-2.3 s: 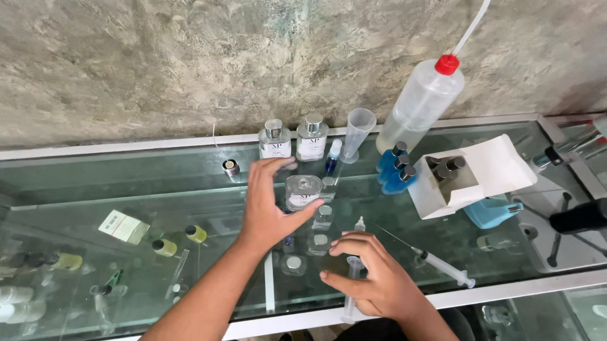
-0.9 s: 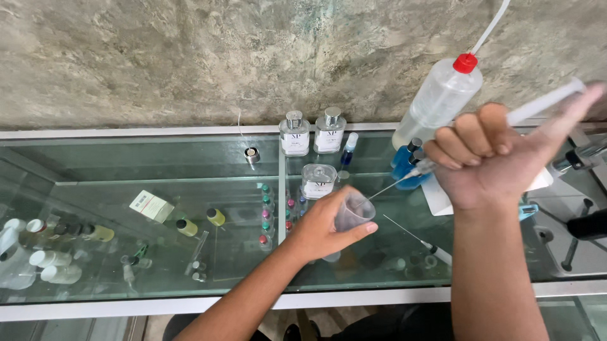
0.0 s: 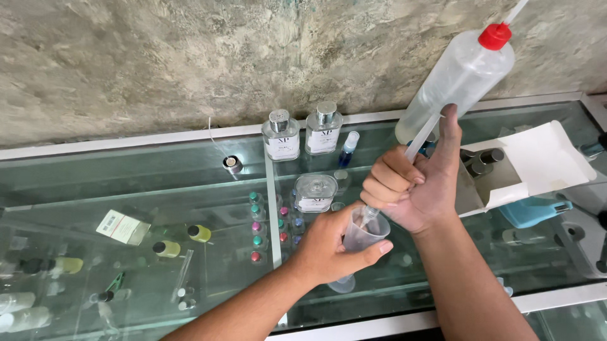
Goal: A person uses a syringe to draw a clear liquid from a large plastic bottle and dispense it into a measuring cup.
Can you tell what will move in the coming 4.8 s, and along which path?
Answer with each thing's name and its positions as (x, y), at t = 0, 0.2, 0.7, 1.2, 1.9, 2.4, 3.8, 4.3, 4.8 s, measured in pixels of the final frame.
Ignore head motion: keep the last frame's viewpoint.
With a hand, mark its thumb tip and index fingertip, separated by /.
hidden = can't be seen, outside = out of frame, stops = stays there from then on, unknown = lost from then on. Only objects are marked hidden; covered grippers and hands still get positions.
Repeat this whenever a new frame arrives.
clear plastic measuring cup: (360, 241) (361, 241) (362, 240) (362, 241) (358, 239) (357, 238) (357, 238) (359, 237) (380, 236)
clear syringe with needle: (397, 170) (395, 172) (391, 173) (390, 176) (383, 180) (382, 179) (379, 184) (400, 180) (462, 229)
left hand: (386, 246)/(372, 235) (386, 245)/(360, 238) (388, 247)/(358, 238) (387, 247)/(353, 241) (386, 247)/(357, 239) (386, 248)/(359, 239) (386, 249)/(360, 237) (386, 248)/(367, 230) (400, 260)/(379, 214)
right hand: (456, 111)/(423, 180) (445, 113)/(418, 182) (436, 114)/(413, 183) (433, 116)/(412, 181) (424, 124)/(406, 182) (419, 127)/(405, 182) (402, 144)/(395, 170) (430, 150)/(416, 156) unknown

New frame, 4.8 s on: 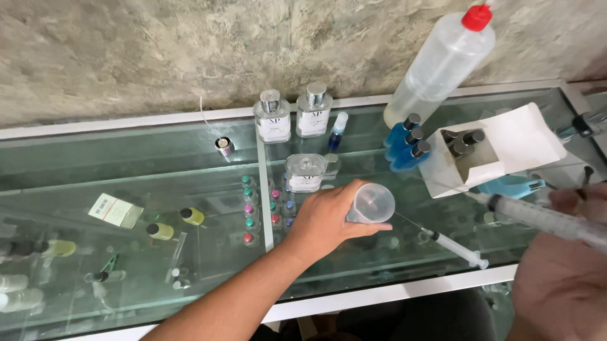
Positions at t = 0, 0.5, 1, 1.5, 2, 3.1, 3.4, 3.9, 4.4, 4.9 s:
clear plastic measuring cup: (368, 208) (386, 221) (386, 221) (386, 221) (386, 221) (386, 221) (383, 162) (370, 120) (372, 114) (372, 114)
clear syringe with needle: (444, 200) (495, 242) (371, 240) (384, 244) (368, 241) (246, 223) (243, 228) (245, 228) (304, 248) (405, 251)
syringe with needle and white plunger: (458, 249) (458, 249) (458, 249) (458, 249) (458, 249) (458, 249) (458, 249) (458, 249) (450, 242) (477, 222)
left hand: (387, 232)/(368, 190) (331, 265)/(331, 253) (363, 198)/(385, 211) (368, 198)/(403, 222) (352, 200)/(382, 220) (245, 214)/(262, 223) (241, 214)/(259, 225) (242, 214)/(260, 223) (298, 247)/(319, 236) (412, 240)/(408, 252)

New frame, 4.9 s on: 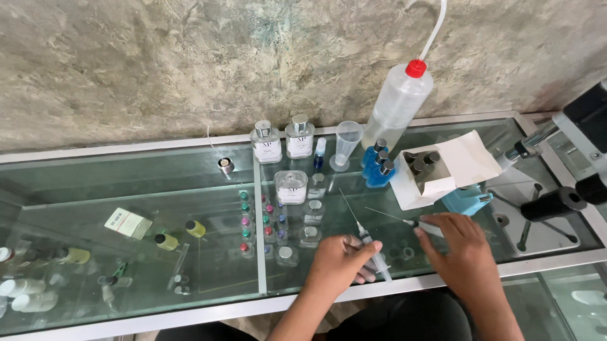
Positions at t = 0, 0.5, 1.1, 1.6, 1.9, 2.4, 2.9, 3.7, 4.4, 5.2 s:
clear syringe with needle: (374, 254) (381, 252) (402, 213) (397, 124) (363, 120) (362, 131) (379, 130) (314, 141) (318, 142) (319, 143)
glass perfume bottle with white label: (291, 188) (291, 188) (291, 188) (299, 187) (304, 191) (305, 196) stops
left hand: (378, 244)/(377, 255) (370, 236)/(376, 247) (297, 206)/(266, 168) (311, 200)/(297, 180) (312, 206)/(300, 183) (315, 210)/(303, 186) (317, 211)/(303, 189) (320, 211)/(305, 186) stops
right hand: (418, 239)/(421, 221) (380, 263)/(383, 250) (405, 209)/(400, 189) (428, 100)/(413, 116) (392, 98)/(378, 110) (392, 115)/(379, 119) (407, 115)/(393, 118) (323, 118)/(312, 127) (330, 119)/(316, 120) (328, 120)/(318, 116)

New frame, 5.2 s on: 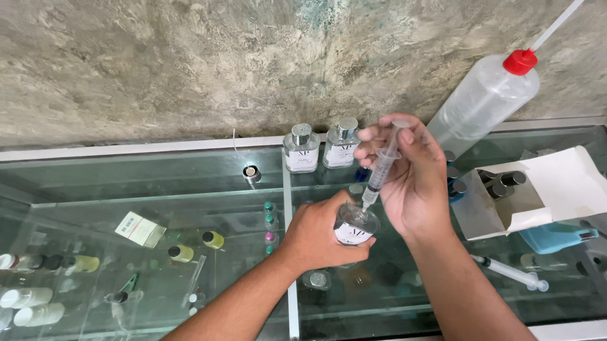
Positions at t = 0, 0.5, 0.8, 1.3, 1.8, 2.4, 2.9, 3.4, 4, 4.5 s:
clear syringe with needle: (383, 165) (384, 166) (385, 169) (386, 170) (386, 172) (529, 217) (426, 259) (406, 254) stops
glass perfume bottle with white label: (355, 224) (356, 225) (356, 226) (356, 226) (356, 226) (348, 211) (345, 211) (345, 219) stops
silver spray pump with dip tube: (251, 174) (251, 174) (251, 174) (251, 174) (251, 174) (251, 174) (251, 174) (251, 174) (251, 174) (332, 208)
left hand: (371, 243)/(350, 215) (370, 245)/(350, 214) (371, 245)/(350, 214) (370, 245)/(351, 214) (370, 245)/(351, 213) (369, 229)/(342, 207) (369, 231)/(342, 208) (345, 232)/(336, 184) (250, 181)/(222, 159) (330, 219)/(320, 220)
right hand: (401, 135)/(383, 127) (406, 132)/(385, 126) (409, 132)/(387, 126) (413, 131)/(389, 125) (413, 131)/(391, 125) outside (467, 290)/(466, 280) (429, 284)/(428, 272) (447, 284)/(446, 275) (424, 292)/(444, 280)

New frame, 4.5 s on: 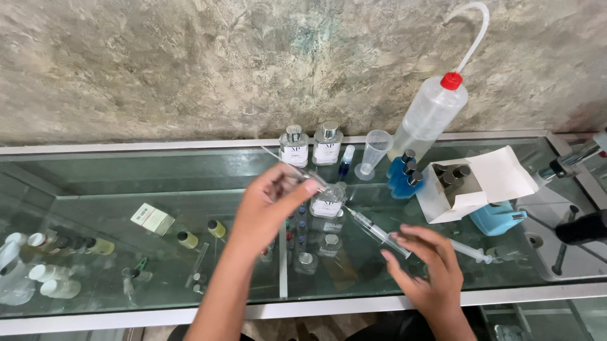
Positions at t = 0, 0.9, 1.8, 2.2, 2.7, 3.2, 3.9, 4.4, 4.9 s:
glass perfume bottle with white label: (327, 202) (327, 201) (330, 200) (330, 199) (318, 197) (319, 202) (317, 198) (319, 201) (315, 193)
silver spray pump with dip tube: (313, 180) (389, 155) (391, 165) (365, 170) (317, 180) (320, 183) (318, 181) (322, 186) (322, 181)
left hand: (312, 187)/(305, 190) (337, 222)/(314, 184) (346, 211)/(332, 195) (341, 210)/(335, 194) (337, 199)/(325, 194) (336, 207)/(324, 201) (335, 204)/(322, 198) (335, 206)/(322, 201) (328, 193)/(314, 189)
right hand: (385, 253)/(397, 240) (388, 159)/(391, 145) (389, 167)/(394, 153) (353, 173)/(364, 157) (322, 177)/(311, 167) (318, 192)/(322, 183) (322, 191)/(324, 185) (321, 195)/(326, 184) (317, 188)/(332, 187)

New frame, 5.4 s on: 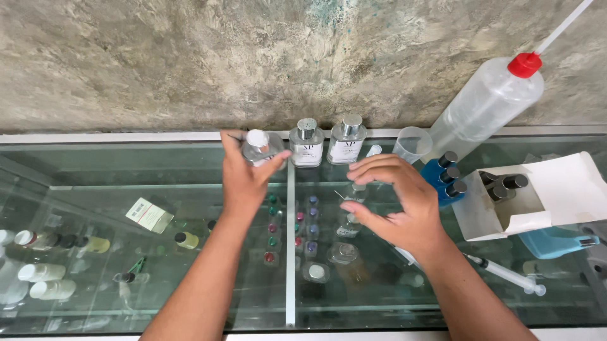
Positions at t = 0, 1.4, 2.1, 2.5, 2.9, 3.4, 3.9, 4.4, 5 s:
clear plastic measuring cup: (410, 148) (410, 148) (432, 175) (351, 204) (353, 209) (355, 227) stops
clear syringe with needle: (404, 254) (419, 278) (503, 286) outside (462, 142) (403, 169) stops
left hand: (291, 153)/(252, 143) (355, 169)/(349, 134) (439, 187)/(439, 136) (358, 216)/(366, 163) (375, 219)/(364, 208) (382, 233)/(377, 223) (381, 235)/(368, 227) stops
right hand: (342, 200)/(358, 183) (412, 291)/(412, 267) (520, 292)/(507, 275) outside (564, 101)/(491, 139) (452, 121)/(420, 165) (446, 122)/(417, 167) (446, 124)/(419, 166) (441, 130)/(419, 167)

